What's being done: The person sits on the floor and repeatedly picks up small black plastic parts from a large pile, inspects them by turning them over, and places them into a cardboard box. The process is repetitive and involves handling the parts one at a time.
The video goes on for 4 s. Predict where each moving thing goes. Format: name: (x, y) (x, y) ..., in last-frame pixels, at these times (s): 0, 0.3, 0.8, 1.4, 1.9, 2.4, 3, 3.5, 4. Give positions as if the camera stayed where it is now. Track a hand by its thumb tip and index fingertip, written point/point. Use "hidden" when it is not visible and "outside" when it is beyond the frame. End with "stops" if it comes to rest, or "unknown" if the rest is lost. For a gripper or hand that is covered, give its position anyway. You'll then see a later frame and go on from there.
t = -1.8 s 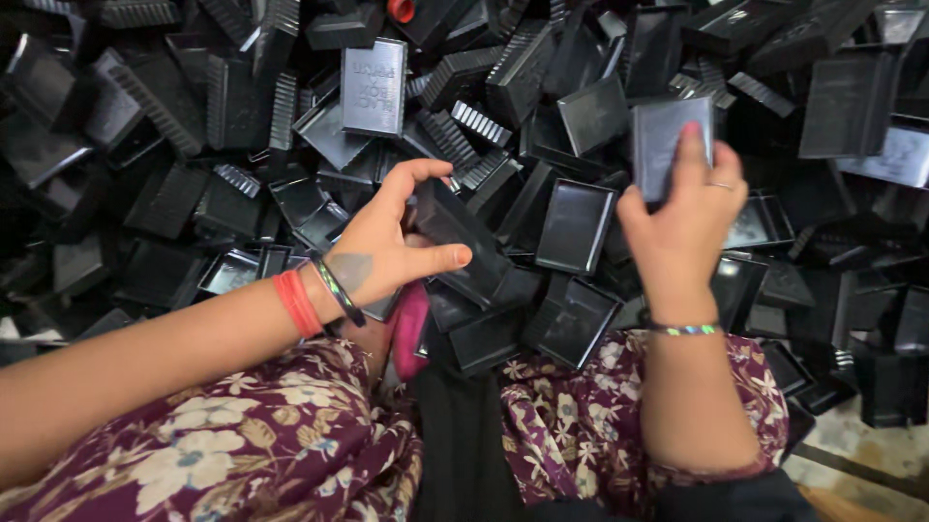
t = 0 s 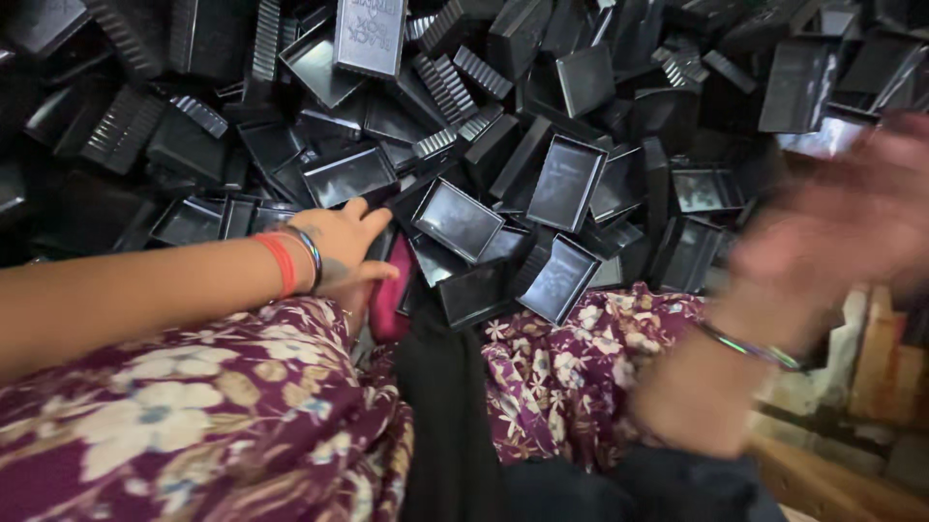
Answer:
black plastic tray: (566, 183) (566, 183) (560, 145) (565, 150) (521, 175) (513, 176) (516, 179) (527, 195) (531, 192)
ribbed black plastic box half: hidden hidden hidden hidden (449, 150) (475, 163) (490, 194) (471, 185) (485, 171)
left hand: (392, 276)/(383, 213) (379, 278)/(385, 197) (373, 270)/(396, 188) (395, 267)/(381, 200) (444, 195)/(444, 89) (502, 220)/(516, 102) (491, 199)/(478, 144) (471, 212)/(476, 142) (486, 214)/(493, 115)
right hand: (859, 172)/(906, 142) (554, 147)/(555, 118) (586, 152)/(602, 144) (554, 202)/(586, 131) (540, 214)/(526, 168) (533, 218)/(521, 171) (509, 227)/(511, 174) (538, 230)/(537, 178) (535, 224)/(528, 181)

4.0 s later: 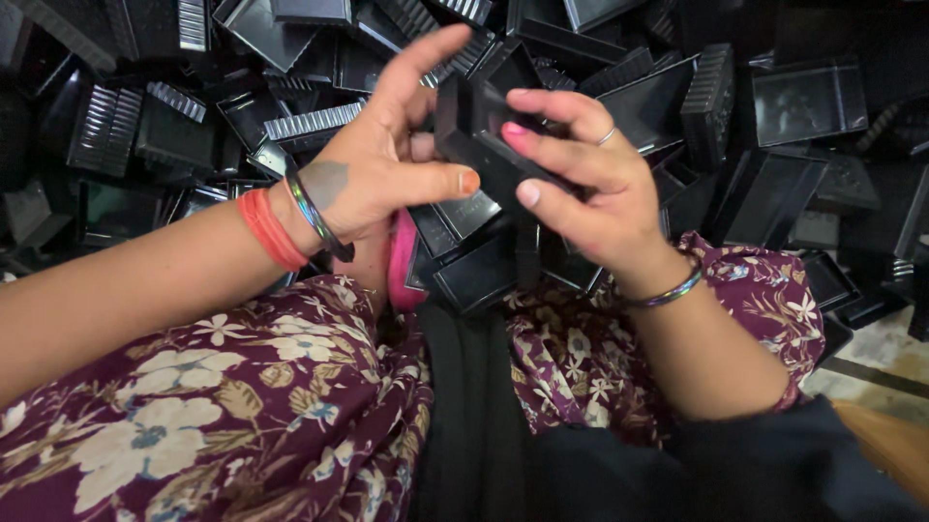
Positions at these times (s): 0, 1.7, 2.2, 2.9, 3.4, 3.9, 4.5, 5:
ribbed black plastic box half: hidden (337, 159) (350, 214) (331, 148) (351, 159) (446, 183) (465, 151) outside
black plastic lid: hidden hidden hidden (502, 94) (626, 47) (479, 174) (469, 142) outside
left hand: (462, 187)/(462, 50) (333, 204)/(336, 185) (321, 176)/(335, 177) (363, 201)/(321, 114) (384, 171)/(334, 50) (470, 195)/(443, 69) (442, 122)/(446, 99) (334, 150)/(311, 107)
right hand: (527, 192)/(512, 137) (845, 53)/(871, 23) (624, 45)/outside (532, 95)/(517, 18) (578, 97)/(618, 29) (477, 214)/(476, 120) (479, 198)/(486, 125) (769, 23)/outside

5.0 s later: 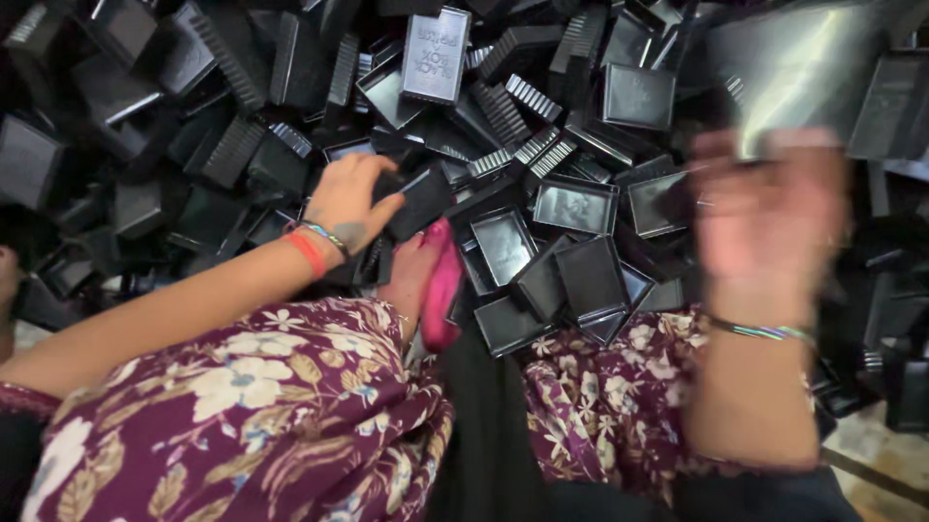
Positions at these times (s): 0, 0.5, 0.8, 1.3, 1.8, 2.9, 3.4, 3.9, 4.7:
ribbed black plastic box half: hidden (346, 164) (346, 164) (352, 174) (347, 165) (529, 195) (604, 143) hidden hidden
black plastic lid: hidden hidden hidden hidden (521, 259) (529, 213) (609, 144) hidden hidden
left hand: (409, 196)/(397, 161) (424, 210)/(398, 172) (368, 157)/(341, 148) (358, 200)/(364, 178) (387, 201)/(415, 184) (500, 211)/(493, 181) (442, 219)/(434, 183) (429, 243)/(441, 220) (422, 249)/(415, 197)
right hand: (768, 146)/(750, 130) (871, 175)/(890, 144) (593, 154)/(600, 119) (603, 192)/(628, 163) (548, 293)/(550, 259) (534, 242)/(551, 191) (645, 161)/(645, 152) unknown

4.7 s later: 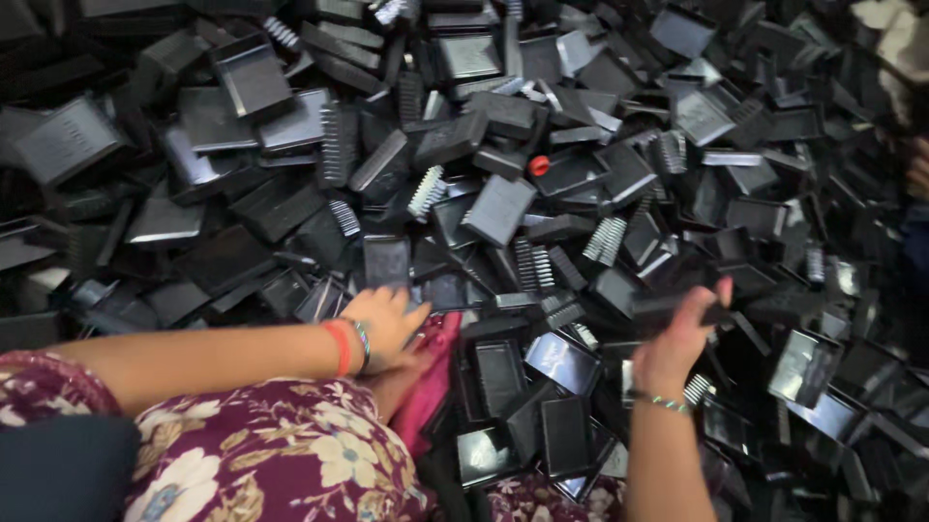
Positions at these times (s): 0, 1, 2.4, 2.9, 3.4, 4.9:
black plastic box: (675, 302) (530, 357) (500, 353) outside hidden hidden
left hand: (414, 353)/(422, 303) (524, 383)/(536, 311) (479, 347)/(469, 338) (470, 372)/(484, 328) (487, 389)/(511, 343) (453, 380)/(460, 358)
right hand: (688, 290)/(700, 270) (544, 396)/(556, 335) (528, 358)/(520, 332) outside outside/(749, 500) (539, 148)/(535, 100)

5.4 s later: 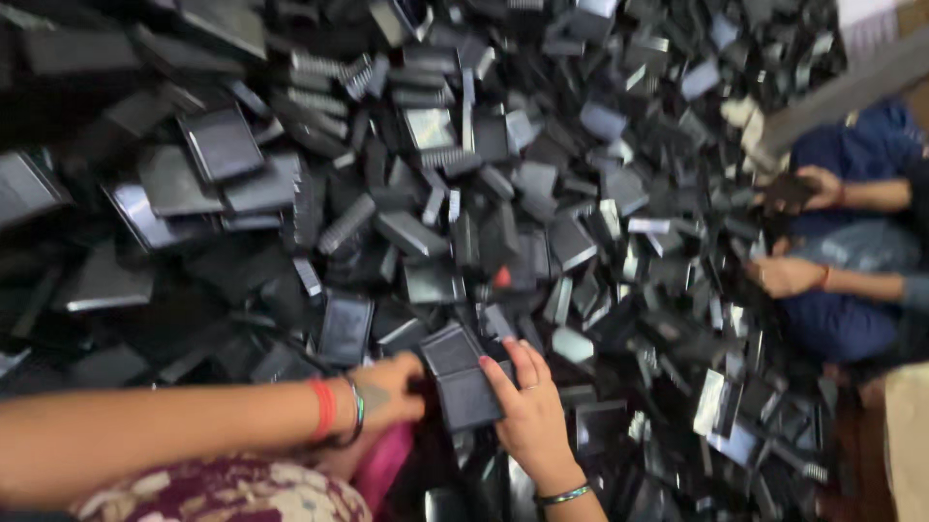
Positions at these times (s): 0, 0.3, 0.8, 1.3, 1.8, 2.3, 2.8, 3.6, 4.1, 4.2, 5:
black plastic tray: (470, 394) (483, 408) (483, 408) hidden hidden hidden hidden hidden hidden hidden hidden
black plastic tray: hidden hidden hidden hidden hidden (591, 402) (527, 421) hidden hidden hidden hidden
ribbed black plastic box half: hidden hidden hidden hidden hidden (422, 406) (393, 398) (470, 467) (490, 419) (500, 423) (523, 360)
black plastic lid: hidden hidden hidden hidden hidden hidden hidden (505, 414) (509, 416) (509, 420) (525, 359)
left hand: (429, 410)/(427, 372) (428, 389)/(422, 334) (439, 375)/(445, 355) (418, 386)/(451, 341) (377, 449)/(443, 398) (443, 410)/(441, 349) (411, 397)/(411, 355) (483, 434)/(484, 397) (486, 443)/(494, 367) (485, 431)/(487, 371) (395, 372)/(392, 355)
right hand: (508, 403)/(483, 356) (528, 418)/(539, 409) (528, 405)/(543, 385) (529, 406)/(539, 389) (510, 412)/(518, 385) (622, 405)/(623, 397) (564, 398)/(562, 394) (497, 450)/(522, 403) (510, 455)/(507, 406) (516, 469)/(519, 404) (542, 391)/(522, 380)

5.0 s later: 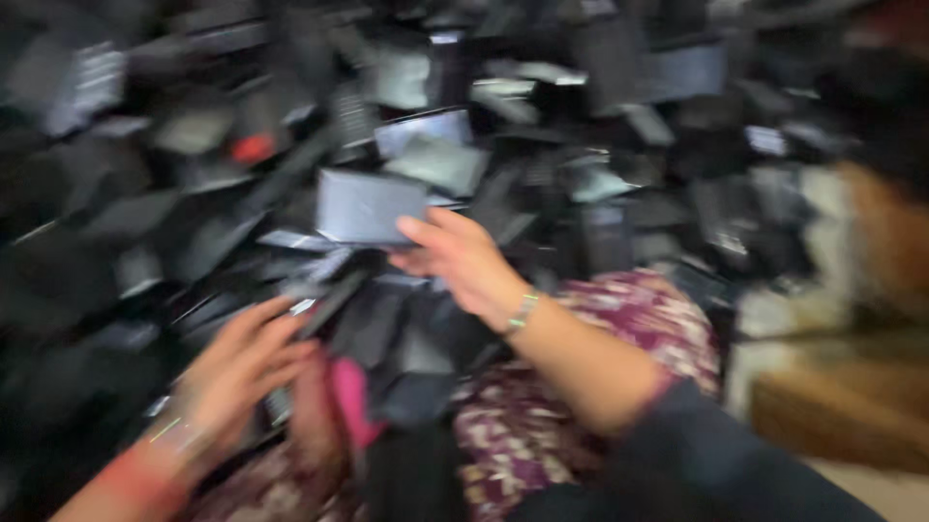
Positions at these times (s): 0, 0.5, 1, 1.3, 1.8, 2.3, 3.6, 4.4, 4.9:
ribbed black plastic box half: hidden hidden hidden (365, 305) (332, 311) (343, 309) (361, 290) (425, 325) (383, 227)
black plastic lid: (436, 164) (436, 164) (436, 164) (436, 164) (433, 149) (384, 234) (372, 297) (428, 328) (387, 225)
left hand: (275, 329)/(283, 306) (269, 282)/(275, 265) (293, 310)/(304, 292) (340, 338)/(313, 286) (366, 351)/(315, 269) (352, 320)/(302, 251) (352, 314)/(351, 282) (437, 387)/(429, 306) (336, 314)/(305, 278)
right hand: (411, 223)/(398, 224) outside (391, 349)/(380, 314) (386, 340)/(381, 315) (436, 203)/(423, 194) (413, 255)/(403, 214) (391, 313)/(378, 249) (453, 251)/(426, 274) (423, 225)/(431, 204)

